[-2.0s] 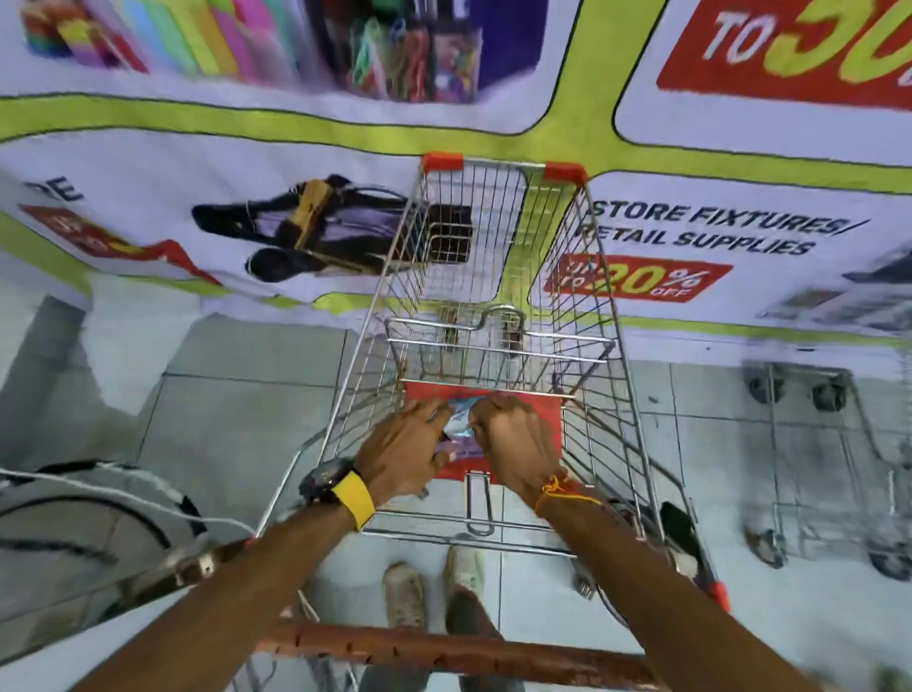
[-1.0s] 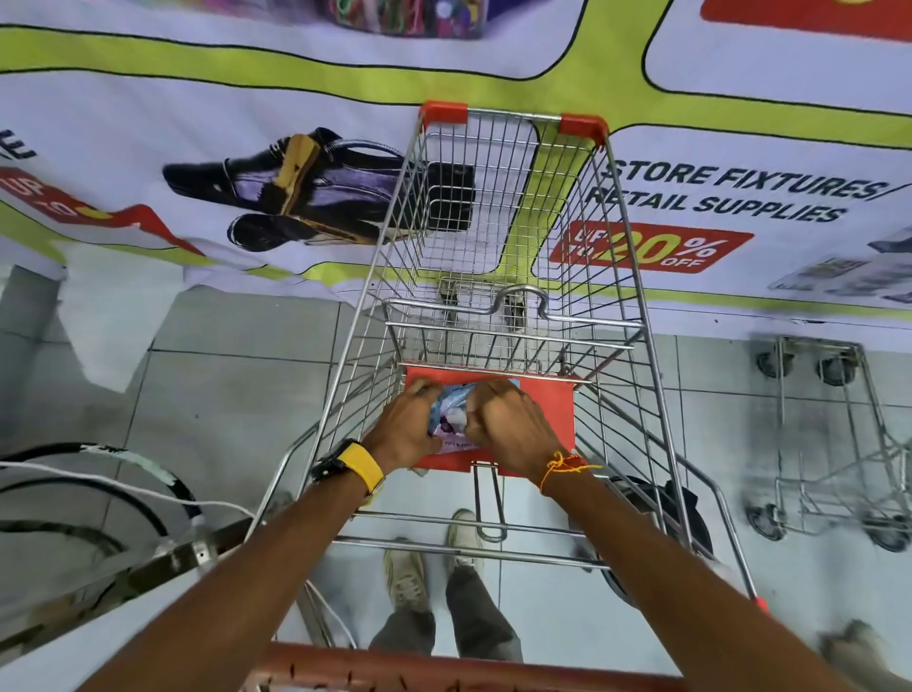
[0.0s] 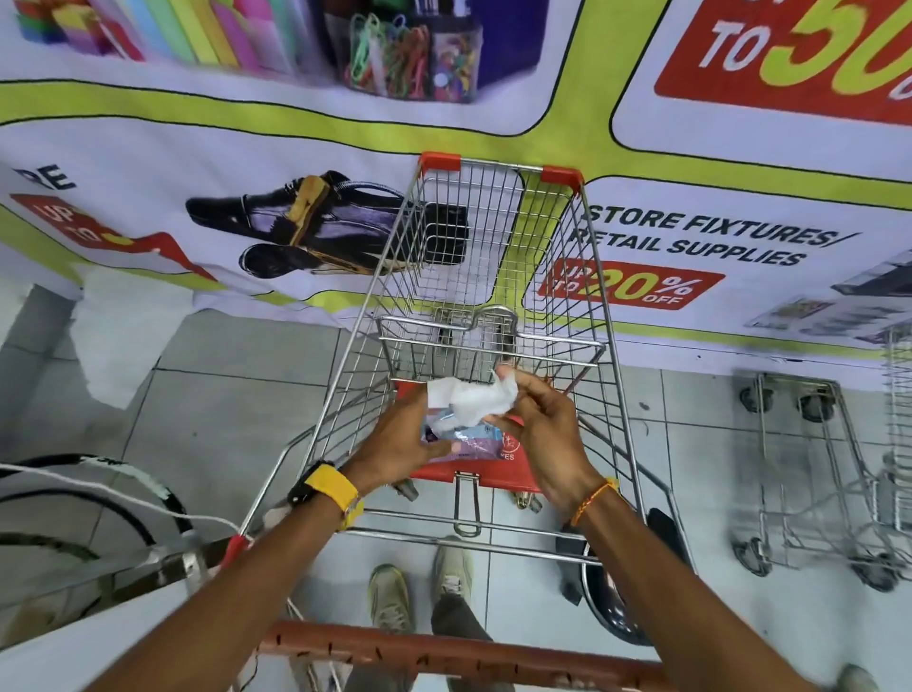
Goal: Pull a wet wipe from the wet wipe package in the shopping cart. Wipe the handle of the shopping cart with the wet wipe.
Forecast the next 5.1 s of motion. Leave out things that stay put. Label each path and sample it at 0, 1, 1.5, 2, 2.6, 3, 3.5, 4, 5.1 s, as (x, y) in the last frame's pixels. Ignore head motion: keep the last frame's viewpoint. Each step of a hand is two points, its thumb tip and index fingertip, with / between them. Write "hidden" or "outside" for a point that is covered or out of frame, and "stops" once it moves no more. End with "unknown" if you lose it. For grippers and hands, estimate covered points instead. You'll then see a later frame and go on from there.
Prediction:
white wet wipe: (470, 399) (381, 593) (390, 670) (342, 661) (309, 640) (277, 636) (315, 628) (634, 669) (315, 627)
left hand: (457, 447)/(454, 387) (346, 557)/(372, 567) (339, 636)/(330, 637) (349, 668)/(315, 658) (259, 542)/(278, 514) (224, 587)/(282, 530) (236, 579)/(284, 524) (266, 557)/(287, 512) (233, 555)/(285, 498)
right hand: (507, 394)/(491, 371) (397, 620)/(402, 543) (441, 654)/(453, 635) (374, 681)/(366, 652) (347, 638)/(322, 621) (286, 648)/(284, 618) (326, 648)/(311, 627) (610, 673)/(608, 642) (269, 629)/(277, 610)

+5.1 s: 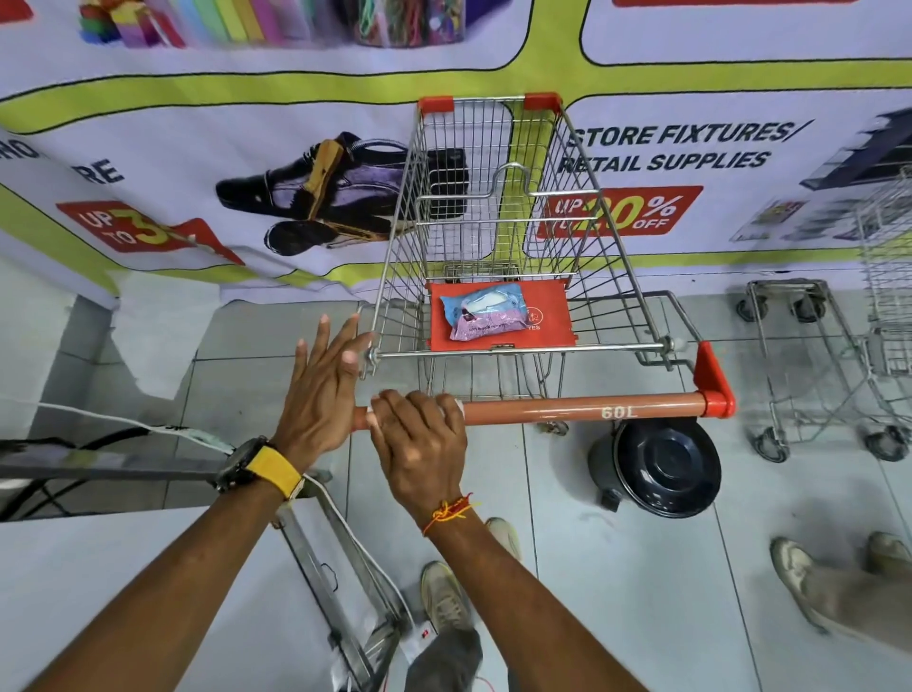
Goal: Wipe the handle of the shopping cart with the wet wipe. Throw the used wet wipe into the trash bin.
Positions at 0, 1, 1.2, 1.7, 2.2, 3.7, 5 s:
white wet wipe: (413, 410) (654, 395) (526, 403) (550, 412) (632, 395) (823, 425) (910, 470)
left hand: (347, 350)/(372, 329) (366, 357)/(365, 328) (368, 356)/(364, 328) (369, 365)/(368, 331) (369, 366)/(360, 329) (687, 365)/(663, 313) (874, 359)/(841, 317)
right hand: (381, 410)/(383, 401) (630, 390)/(617, 381) (491, 402)/(484, 394) (545, 411)/(538, 401) (588, 406)/(582, 389) (881, 417)/(860, 403) outside

